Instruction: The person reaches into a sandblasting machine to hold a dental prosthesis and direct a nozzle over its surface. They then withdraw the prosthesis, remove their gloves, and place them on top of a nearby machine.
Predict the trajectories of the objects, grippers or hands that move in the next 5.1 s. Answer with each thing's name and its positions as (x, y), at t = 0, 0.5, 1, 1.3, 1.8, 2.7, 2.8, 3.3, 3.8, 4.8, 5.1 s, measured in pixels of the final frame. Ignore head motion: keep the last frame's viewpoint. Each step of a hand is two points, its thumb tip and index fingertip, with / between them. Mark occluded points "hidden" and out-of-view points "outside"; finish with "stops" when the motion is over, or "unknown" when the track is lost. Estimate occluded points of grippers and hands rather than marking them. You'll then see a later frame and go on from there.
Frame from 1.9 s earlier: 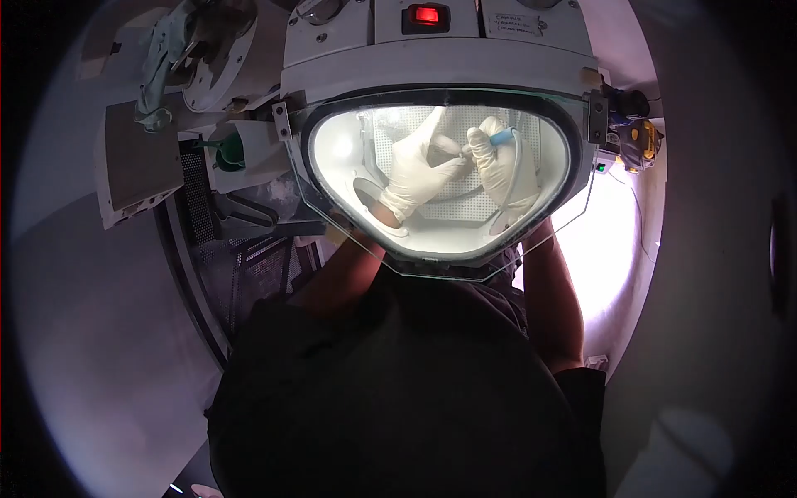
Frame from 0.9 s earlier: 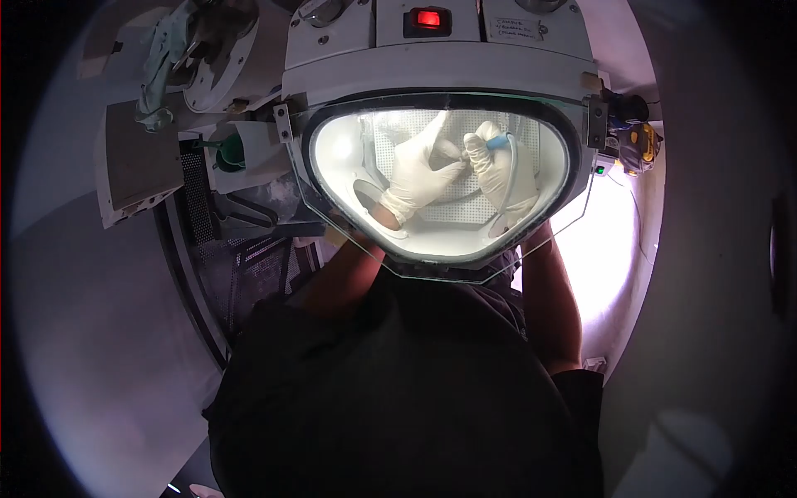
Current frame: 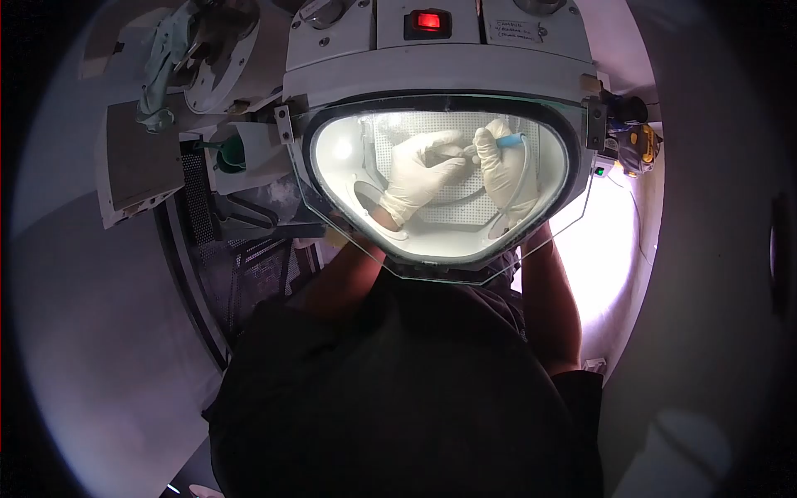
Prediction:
left hand: (463, 161)/(459, 137) (452, 148)/(454, 140) (452, 147)/(452, 140) (453, 153)/(451, 140) (454, 150)/(453, 141) (456, 152)/(452, 135) (456, 151)/(450, 133) (458, 156)/(454, 132) stops

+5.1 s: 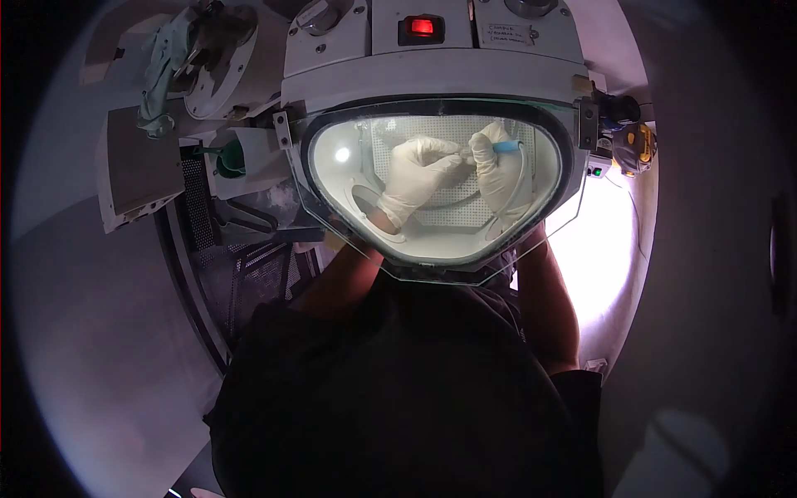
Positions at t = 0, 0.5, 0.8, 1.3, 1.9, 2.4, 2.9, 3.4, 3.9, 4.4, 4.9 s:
blue sandblasting nozzle: (502, 147) (501, 147) (497, 146) (500, 146) (473, 175) (452, 184) stops
small dental prosthesis: (445, 156) (445, 157) (444, 159) (444, 160) (425, 162) hidden hidden hidden (318, 201) (320, 182) (318, 181)
left hand: (456, 158)/(451, 152) (459, 161)/(452, 155) (461, 164)/(454, 158) (457, 163)/(454, 158) (440, 162)/(431, 166) (429, 180)/(430, 171) (426, 185)/(427, 181) (412, 197)/(407, 192) (321, 197)/(320, 194) (327, 182)/(325, 180) (323, 186)/(322, 176)
right hand: (471, 136)/(476, 154) (469, 135)/(477, 154) (464, 136)/(476, 155) (471, 133)/(476, 153) (447, 170)/(450, 162) (498, 219)/(487, 203) (624, 114)/(638, 99) (618, 74)/(659, 56) (633, 95)/(647, 90) (634, 92)/(645, 93) (636, 101)/(631, 87)

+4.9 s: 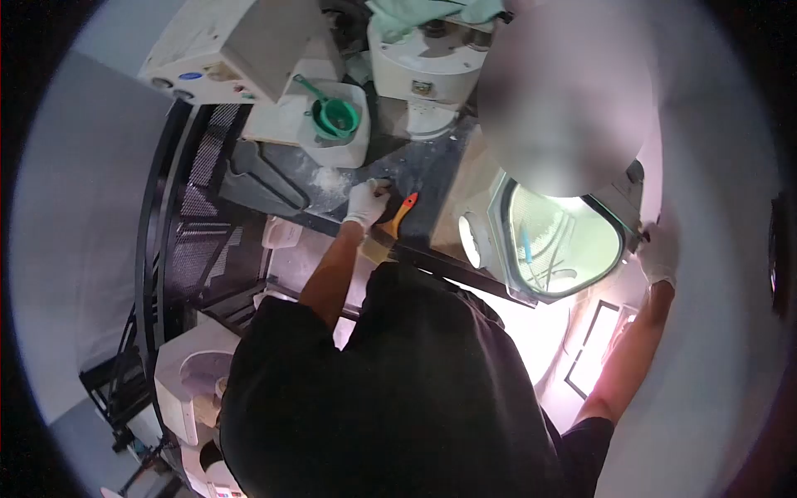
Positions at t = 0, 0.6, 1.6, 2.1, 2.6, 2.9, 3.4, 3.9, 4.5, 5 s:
pair of white gloves: hidden hidden hidden hidden hidden hidden (433, 228) (544, 199) (523, 205) (405, 141)
left hand: (385, 195)/(386, 185) (362, 191)/(360, 187) (370, 186)/(371, 181) (414, 168)/(415, 167) (342, 179)/(383, 163) (360, 170)/(399, 156) (408, 135)/(427, 122) (515, 271)/(541, 222) (503, 260)/(500, 236) (363, 102)/(371, 95)
right hand: (644, 237)/(644, 229) (641, 238)/(639, 235) (599, 163)/(596, 153) (587, 170)/(594, 143) (642, 230)/(650, 232) (654, 230)/(657, 220) (418, 243)/(417, 237) (560, 154)/(561, 151) (534, 141)/(534, 130) (473, 222)/(469, 182)

